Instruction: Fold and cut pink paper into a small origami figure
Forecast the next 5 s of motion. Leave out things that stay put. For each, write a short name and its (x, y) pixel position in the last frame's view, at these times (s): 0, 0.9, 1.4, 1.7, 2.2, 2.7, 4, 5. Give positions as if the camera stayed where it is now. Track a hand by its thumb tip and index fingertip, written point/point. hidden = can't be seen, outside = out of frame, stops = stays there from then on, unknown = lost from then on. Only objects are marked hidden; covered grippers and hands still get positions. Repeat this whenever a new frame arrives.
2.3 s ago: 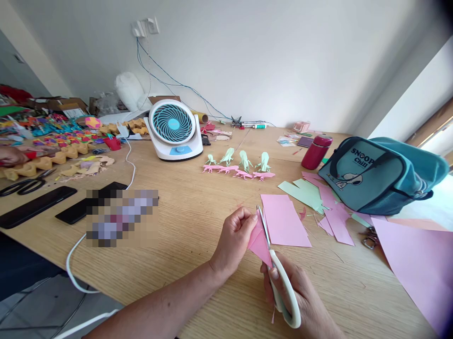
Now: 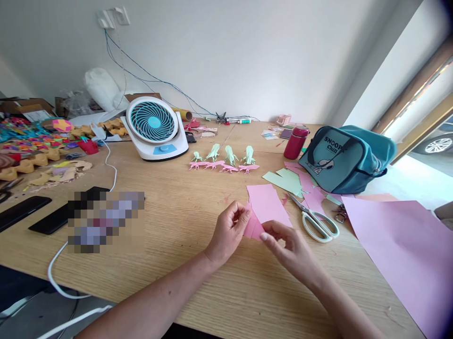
folded pink paper triangle: (253, 227) (254, 226) (254, 226) (251, 225) (234, 219) (246, 233) (244, 232) (239, 227)
white-handled scissors: (311, 216) (311, 216) (311, 216) (311, 216) (311, 216) (311, 216) (309, 215) (261, 234)
left hand: (252, 211)/(247, 220) (250, 205)/(250, 215) (255, 212)/(250, 223) (253, 208)/(247, 220) (246, 209)/(246, 215) (254, 210)/(249, 223) (244, 211)/(241, 221) (242, 203)/(237, 214)
right hand: (261, 231)/(262, 240) (256, 235)/(269, 248) (254, 239)/(269, 250) (256, 238)/(262, 254) (258, 238)/(260, 256) (263, 231)/(262, 246) (311, 220)/(315, 219) (258, 234)/(256, 253)

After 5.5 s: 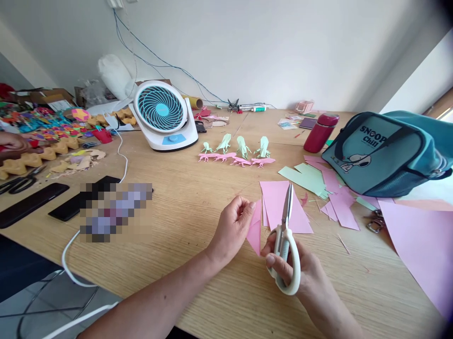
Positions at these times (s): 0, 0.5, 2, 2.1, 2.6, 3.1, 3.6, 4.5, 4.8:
folded pink paper triangle: (255, 229) (264, 239) (262, 226) (262, 226) (264, 232) stops
white-handled scissors: (285, 235) (285, 237) (291, 248) (290, 249) (289, 255) stops
left hand: (256, 203)/(251, 216) (269, 215)/(261, 222) (271, 219)/(267, 227) (270, 219)/(267, 227) (272, 223)/(267, 239) (271, 224)/(267, 240) (272, 226)/(269, 243) stops
right hand: (265, 252)/(268, 245) (264, 252)/(270, 240) (280, 248)/(277, 265) (278, 250)/(277, 269) (277, 257)/(273, 273) (273, 259)/(278, 280) (273, 259)/(280, 280) (275, 259)/(280, 279) (277, 258)/(285, 279)

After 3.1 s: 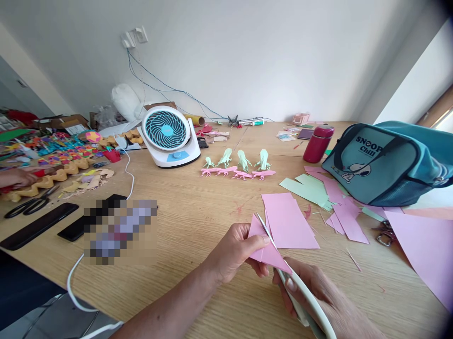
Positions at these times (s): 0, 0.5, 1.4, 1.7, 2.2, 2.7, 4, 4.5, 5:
folded pink paper triangle: (266, 250) (266, 251) (267, 253) (267, 252) (266, 252) (267, 254) (265, 233) (263, 230) (268, 230)
white-handled scissors: (291, 275) (291, 275) (291, 272) (292, 272) (290, 271) (290, 270) (330, 222) (342, 230) (343, 232)
left hand: (273, 240)/(270, 258) (274, 242)/(272, 260) (275, 244)/(273, 264) (274, 244)/(273, 263) (275, 245)/(271, 264) (273, 245)/(272, 266) (273, 228)/(267, 239) (271, 226)/(264, 233) (271, 232)/(268, 234)
right hand: (277, 278)/(285, 302) (278, 278)/(287, 301) (279, 278)/(288, 301) (281, 276)/(293, 300) (279, 280)/(294, 300) (278, 282)/(295, 300) (326, 232)/(333, 238) (340, 234)/(346, 238) (343, 232)/(346, 236)

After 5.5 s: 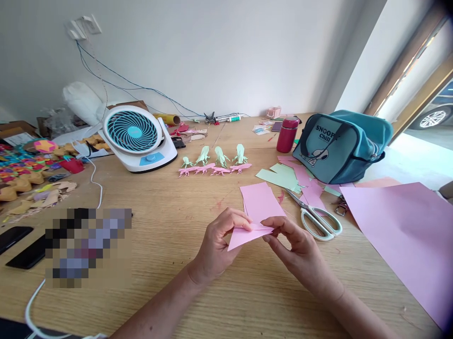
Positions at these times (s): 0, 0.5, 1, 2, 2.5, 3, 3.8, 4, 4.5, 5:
folded pink paper triangle: (247, 235) (256, 228) (247, 228) (242, 226) (241, 228) (245, 235) (242, 241) (242, 240) (246, 224) (225, 209)
white-handled scissors: (312, 214) (312, 214) (312, 214) (312, 214) (307, 213) (296, 214) (262, 219) (263, 217) (272, 210) (249, 234)
left hand: (253, 237)/(253, 234) (242, 231)/(256, 224) (250, 230)/(247, 234) (245, 225)/(242, 232) (243, 228)/(240, 234) (247, 235)/(242, 241) (233, 216)/(229, 238) (232, 214)/(229, 238) (252, 230)/(250, 237) (231, 212)/(233, 213)
right hand: (265, 235)/(262, 228) (271, 230)/(270, 231) (265, 228)/(268, 240) (291, 216)/(290, 213) (309, 217)/(320, 226) unknown

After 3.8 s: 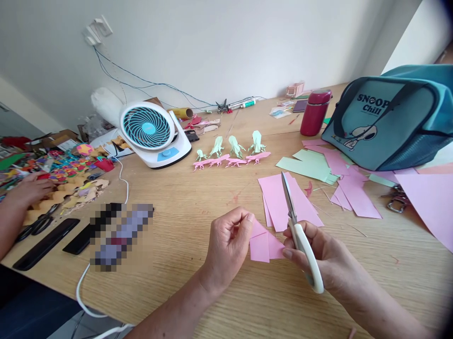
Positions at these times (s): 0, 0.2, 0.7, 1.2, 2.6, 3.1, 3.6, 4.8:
folded pink paper triangle: (263, 243) (263, 242) (268, 223) (242, 206) (238, 208) (237, 208) (243, 213) (246, 217)
white-handled scissors: (297, 232) (299, 231) (318, 224) (276, 250) hidden hidden hidden (259, 257)
left hand: (252, 215)/(248, 239) (250, 212)/(248, 239) (276, 231)/(273, 238) (249, 209)/(252, 210) (244, 209)/(247, 217) (244, 208)/(247, 217) (249, 215)/(255, 223) (246, 206)/(251, 223)
right hand: (280, 247)/(284, 239) (281, 244)/(286, 238) (286, 237)/(289, 231) (282, 263)/(278, 284) unknown

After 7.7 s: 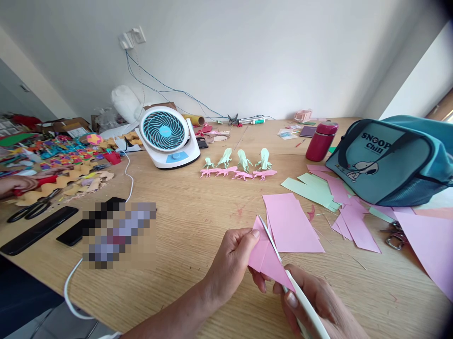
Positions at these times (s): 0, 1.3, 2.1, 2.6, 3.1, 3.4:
folded pink paper triangle: (267, 256) (267, 258) (263, 250) (261, 242) (246, 223) (242, 218)
white-handled scissors: (291, 281) (292, 280) (296, 267) (325, 224) (339, 234) (344, 236)
left hand: (262, 230)/(268, 270) (263, 232)/(272, 273) (257, 227)/(263, 262) (257, 221)/(259, 248) (241, 210)/(243, 224) (239, 206)/(240, 216)
right hand: (281, 288)/(281, 314) (279, 292)/(278, 309) (287, 278)/(292, 294) (323, 239)/(332, 249) (338, 238)/(345, 241) (342, 240)/(350, 240)

